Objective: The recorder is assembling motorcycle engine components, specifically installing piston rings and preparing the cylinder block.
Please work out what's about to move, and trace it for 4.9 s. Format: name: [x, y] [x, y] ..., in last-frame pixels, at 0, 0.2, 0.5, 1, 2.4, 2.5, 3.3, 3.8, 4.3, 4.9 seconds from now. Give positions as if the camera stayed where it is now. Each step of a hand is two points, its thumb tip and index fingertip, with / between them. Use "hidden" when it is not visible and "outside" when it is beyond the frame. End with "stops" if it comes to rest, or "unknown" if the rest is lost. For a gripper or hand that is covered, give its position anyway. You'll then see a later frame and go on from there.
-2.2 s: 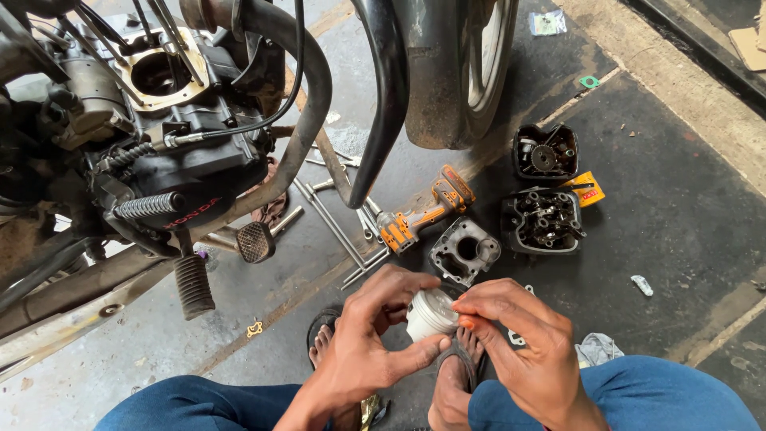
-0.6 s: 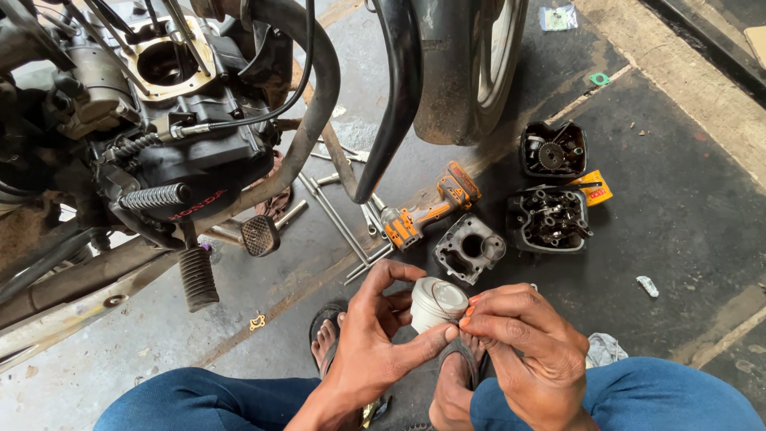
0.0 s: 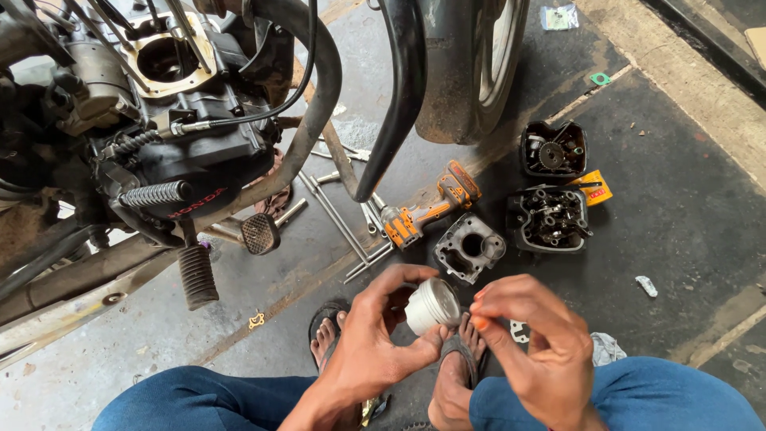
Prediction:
silver piston: [432, 306] [434, 316] [437, 319] [450, 328] stops
thin metal piston ring: [446, 302] [446, 315] [450, 320] [463, 328] stops
left hand: [443, 333]/[434, 278] [441, 343]/[435, 280] [442, 348]/[440, 291] [450, 361]/[456, 301] [444, 358]/[451, 299] [444, 359]/[452, 298] [443, 359]/[452, 300] [451, 362]/[451, 298] [452, 369]/[451, 303] [448, 361]/[452, 299]
right hand: [470, 322]/[475, 309] [467, 312]/[461, 291] [466, 307]/[468, 295] [473, 301]/[470, 289] [481, 323]/[471, 306] [476, 335]/[470, 310] [474, 337]/[468, 315] [456, 360]/[462, 308] [455, 363]/[462, 320] [453, 368]/[472, 311]

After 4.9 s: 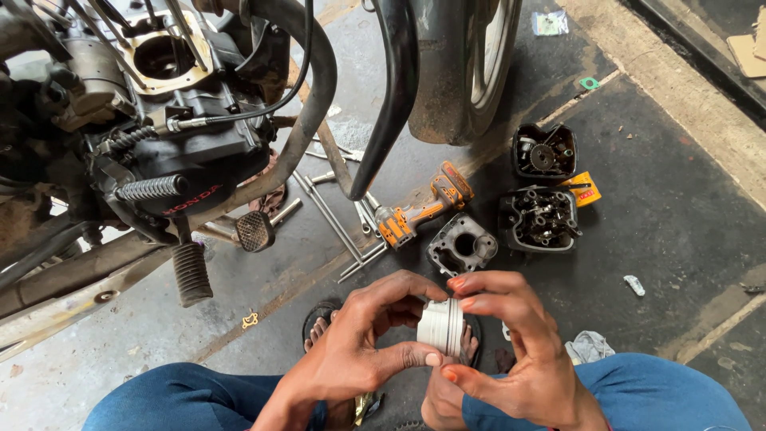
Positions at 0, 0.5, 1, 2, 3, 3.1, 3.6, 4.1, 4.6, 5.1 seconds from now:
silver piston: [440, 327] [429, 297] [385, 290] [337, 275] [413, 289] [413, 288] [415, 285] stops
thin metal piston ring: hidden hidden hidden [666, 422] [418, 289] [417, 286] [414, 282] stops
left hand: [440, 359]/[445, 299] [385, 274]/[440, 277] [361, 274]/[396, 263] [308, 248]/[360, 246] [382, 278]/[406, 271] [400, 297]/[411, 269] [411, 303]/[413, 270] [414, 308]/[412, 269] [417, 308]/[411, 255] [417, 309]/[413, 254]
right hand: [446, 367]/[464, 310] [567, 328]/[583, 323] outside outside [448, 297]/[443, 283] [447, 301]/[442, 290] [436, 312]/[433, 299] stops

